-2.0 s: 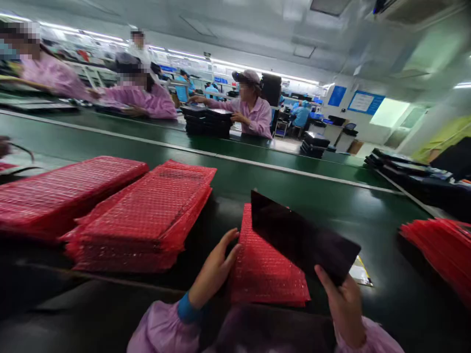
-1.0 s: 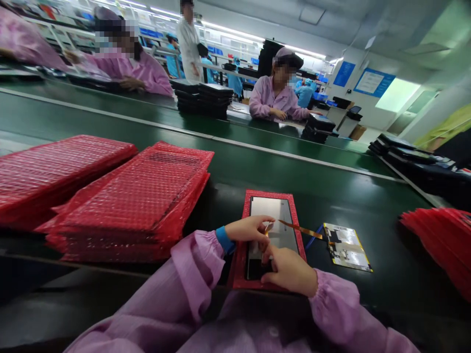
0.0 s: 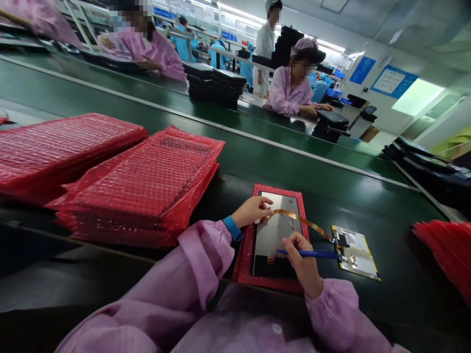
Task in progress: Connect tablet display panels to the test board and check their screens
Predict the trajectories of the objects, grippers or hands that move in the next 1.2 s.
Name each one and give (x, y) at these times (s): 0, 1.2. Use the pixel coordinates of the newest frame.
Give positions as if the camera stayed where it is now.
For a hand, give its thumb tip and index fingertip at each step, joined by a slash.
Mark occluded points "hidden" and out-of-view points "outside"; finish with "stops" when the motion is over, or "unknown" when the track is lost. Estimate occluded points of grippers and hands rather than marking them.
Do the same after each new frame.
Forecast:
orange flex ribbon cable: (298, 218) (308, 216)
left hand: (273, 213)/(274, 206) (283, 209)/(282, 202)
right hand: (283, 237)/(289, 248) (322, 251)/(307, 235)

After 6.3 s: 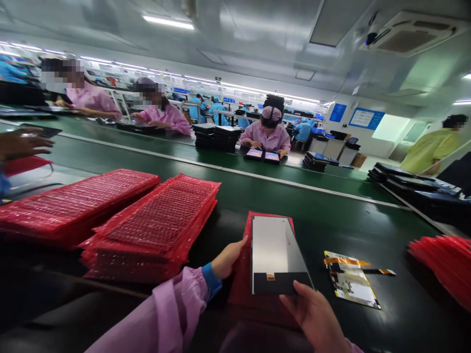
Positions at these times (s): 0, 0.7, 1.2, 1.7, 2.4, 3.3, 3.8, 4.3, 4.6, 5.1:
orange flex ribbon cable: (361, 266) (361, 266) (361, 266) (361, 266) (308, 263) (285, 242) (294, 247) (281, 254) (278, 255) (278, 257)
left hand: (254, 236)/(257, 248) (258, 249)/(261, 248) (260, 255)/(262, 254) (257, 256)/(256, 241) (247, 259)/(246, 247) (253, 244)/(256, 247) (261, 279)/(262, 275) (254, 299)/(261, 294) stops
right hand: (294, 283)/(296, 281) (283, 288)/(276, 288) (277, 296)/(264, 299) (347, 266)/(349, 263) (287, 273)/(278, 269) (268, 303)/(260, 297) (269, 273)/(274, 280) (262, 274)/(263, 274) (260, 276)/(261, 276) (259, 277)/(259, 278)

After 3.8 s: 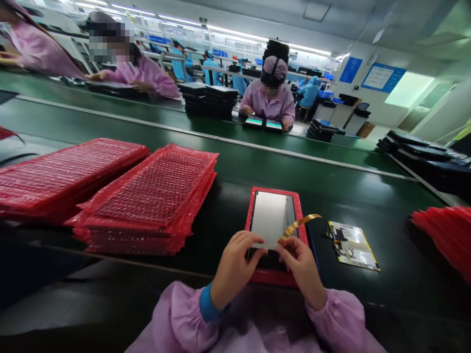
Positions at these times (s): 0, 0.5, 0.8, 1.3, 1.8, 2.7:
orange flex ribbon cable: (302, 221) (286, 226) (282, 228) (283, 229) (289, 231) (293, 222)
left hand: (266, 250)/(267, 246) (259, 266)/(266, 262) (257, 265)/(266, 263) (258, 265)/(266, 263) (256, 266)/(268, 256) (259, 254)/(256, 222)
right hand: (275, 245)/(279, 250) (267, 245)/(267, 245) (265, 246)/(265, 246) (263, 247)/(264, 248) (265, 247)/(269, 255) (282, 262)/(281, 234)

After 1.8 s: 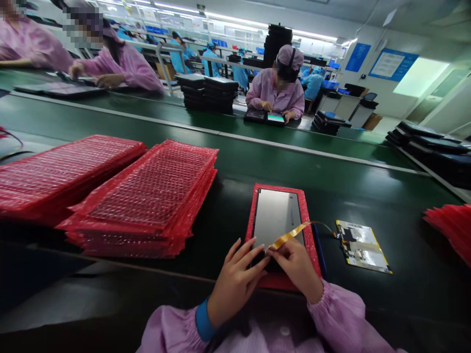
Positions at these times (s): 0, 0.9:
orange flex ribbon cable: (294, 232) (299, 222)
left hand: (260, 269)/(273, 259) (263, 258)/(259, 223)
right hand: (269, 249)/(273, 257) (288, 264)/(286, 236)

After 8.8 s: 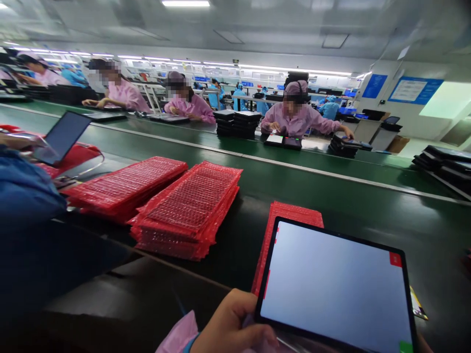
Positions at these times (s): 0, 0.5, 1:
tablet display panel: (336, 289) (329, 281) (321, 274)
left hand: (278, 334)/(281, 349) (278, 321)/(277, 338) (269, 300)/(266, 307)

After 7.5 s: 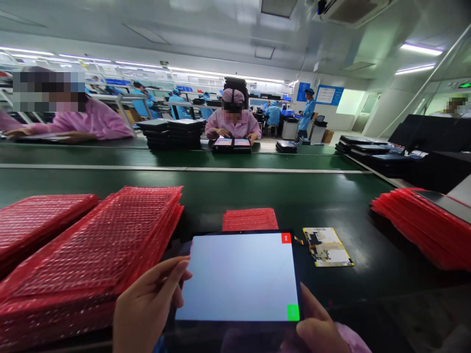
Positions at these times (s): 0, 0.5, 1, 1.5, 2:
left hand: (186, 264)/(185, 262) (205, 253)/(198, 251) (215, 254)/(213, 257) (223, 264)/(215, 254) (213, 261)/(209, 253)
right hand: (300, 338)/(284, 280) (300, 334)/(286, 282) (255, 310)/(233, 306) (326, 237)/(316, 229) (320, 242)/(318, 232)

